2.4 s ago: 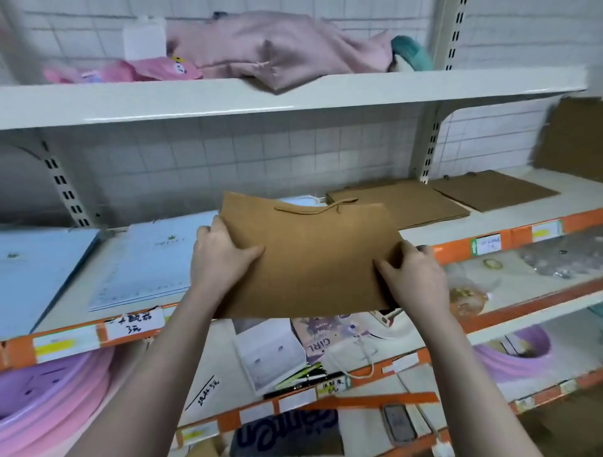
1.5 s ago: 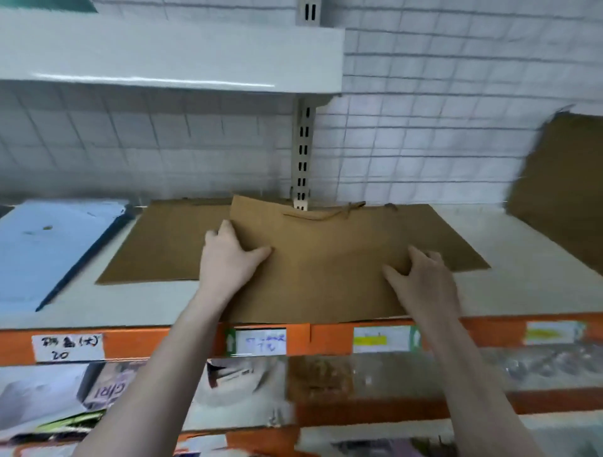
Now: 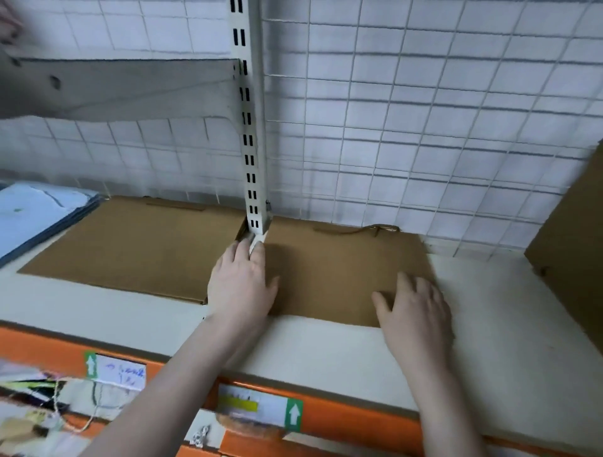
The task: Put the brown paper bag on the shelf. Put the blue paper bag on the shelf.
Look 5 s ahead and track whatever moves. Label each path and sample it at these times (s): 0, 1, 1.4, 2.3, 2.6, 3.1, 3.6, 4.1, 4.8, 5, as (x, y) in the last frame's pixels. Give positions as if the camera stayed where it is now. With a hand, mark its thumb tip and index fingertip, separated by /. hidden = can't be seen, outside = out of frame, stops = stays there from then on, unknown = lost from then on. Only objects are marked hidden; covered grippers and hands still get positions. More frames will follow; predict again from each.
brown paper bag: (344, 273) hidden hidden hidden hidden hidden (88, 224) stops
left hand: (277, 270)/(258, 235) outside outside outside outside outside outside outside outside outside
right hand: (378, 288)/(404, 269) outside outside outside outside outside outside outside outside/(13, 244) outside/(17, 241)

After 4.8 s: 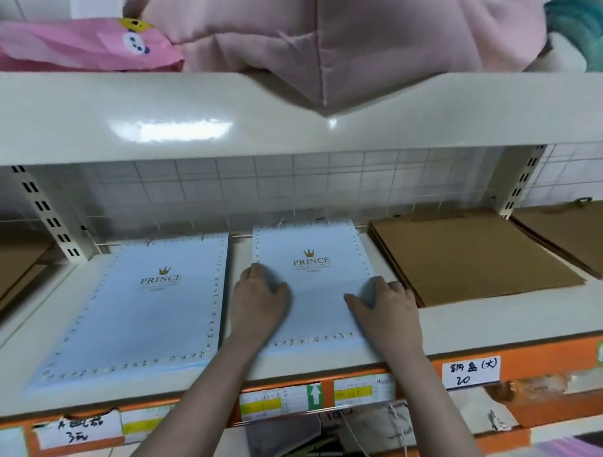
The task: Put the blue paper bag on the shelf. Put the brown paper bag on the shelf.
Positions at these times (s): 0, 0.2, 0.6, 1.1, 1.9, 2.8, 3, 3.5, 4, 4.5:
left hand: (279, 283)/(269, 275) (279, 282)/(267, 275) (257, 290)/(233, 264) (2, 355)/outside outside outside outside outside outside outside
right hand: (348, 290)/(371, 285) (349, 288)/(370, 282) (330, 308)/(358, 293) (107, 331)/(153, 288) outside outside outside outside outside outside

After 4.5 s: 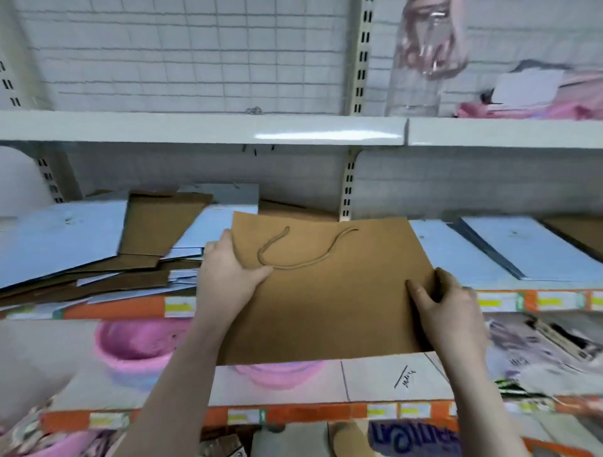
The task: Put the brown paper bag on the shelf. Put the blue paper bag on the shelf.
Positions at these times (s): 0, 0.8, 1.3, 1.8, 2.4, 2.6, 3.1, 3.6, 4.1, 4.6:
brown paper bag with looped cord handle: (325, 287) outside outside outside outside outside outside stops
left hand: (272, 267)/(239, 240) (540, 241)/(500, 220) outside/(576, 212) outside/(598, 224) (591, 234)/(571, 236) (592, 232)/(564, 231) outside/(589, 239) (491, 320)/(467, 299) (255, 314)/(215, 298) (50, 240)/(7, 228)
right hand: (410, 278)/(435, 268) outside outside outside outside outside outside (522, 301)/(520, 279) (332, 289)/(338, 266) (152, 241)/(173, 223)

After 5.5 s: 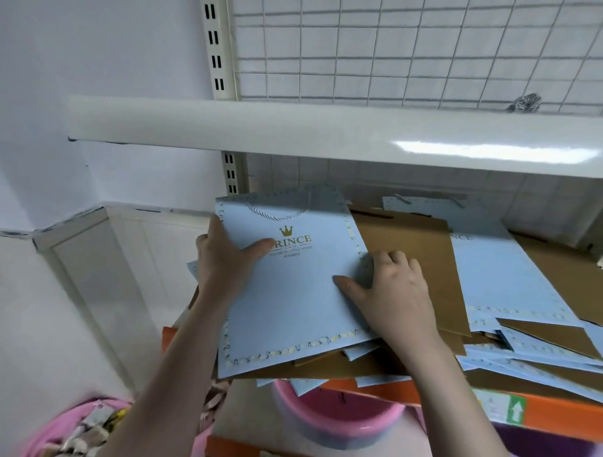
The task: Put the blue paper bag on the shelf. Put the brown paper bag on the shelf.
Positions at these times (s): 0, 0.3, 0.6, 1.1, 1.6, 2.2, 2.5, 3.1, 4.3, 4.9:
blue Prince paper bag with braided handle: (290, 281) (287, 287) (367, 323) outside outside outside outside outside stops
brown paper bag: (419, 253) (419, 253) (419, 253) (419, 253) (419, 253) (419, 253) (419, 253) (419, 253) (358, 262) (342, 259)
left hand: (269, 238)/(233, 218) (261, 236)/(228, 222) (332, 265)/(295, 232) outside outside outside outside outside (323, 249)/(270, 248) (294, 245)/(245, 237)
right hand: (335, 270)/(367, 256) (344, 270)/(370, 265) (444, 315)/(461, 306) outside outside outside outside outside (419, 269)/(438, 235) (417, 266)/(436, 232)

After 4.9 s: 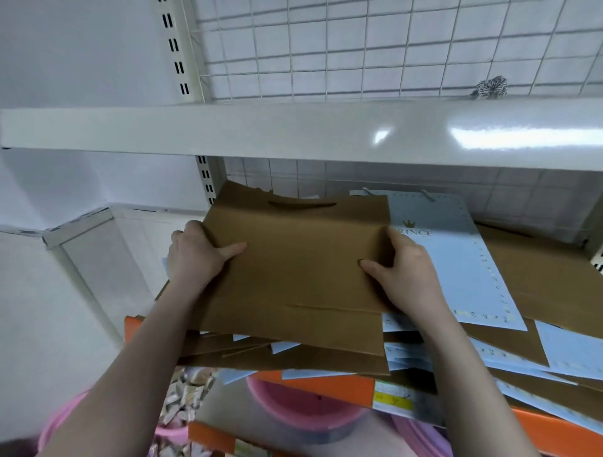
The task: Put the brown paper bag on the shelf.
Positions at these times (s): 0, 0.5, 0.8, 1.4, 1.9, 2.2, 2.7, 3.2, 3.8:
brown paper bag: (297, 254) (309, 261) (359, 303) outside hidden hidden hidden hidden outside
left hand: (245, 240)/(202, 233) (233, 243)/(209, 245) (281, 280)/(243, 268) outside outside outside outside outside outside
right hand: (362, 261)/(388, 226) (389, 263)/(428, 247) (469, 304)/(518, 284) outside unknown

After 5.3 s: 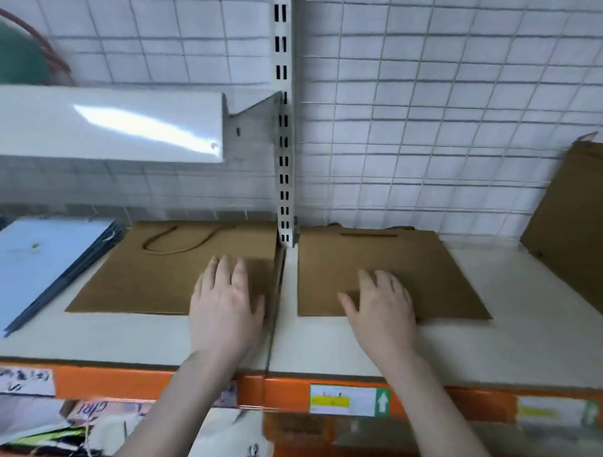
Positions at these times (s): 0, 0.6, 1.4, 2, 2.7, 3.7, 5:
left hand: (258, 302)/(238, 266) outside outside outside outside outside outside
right hand: (341, 286)/(360, 263) outside outside outside outside outside outside

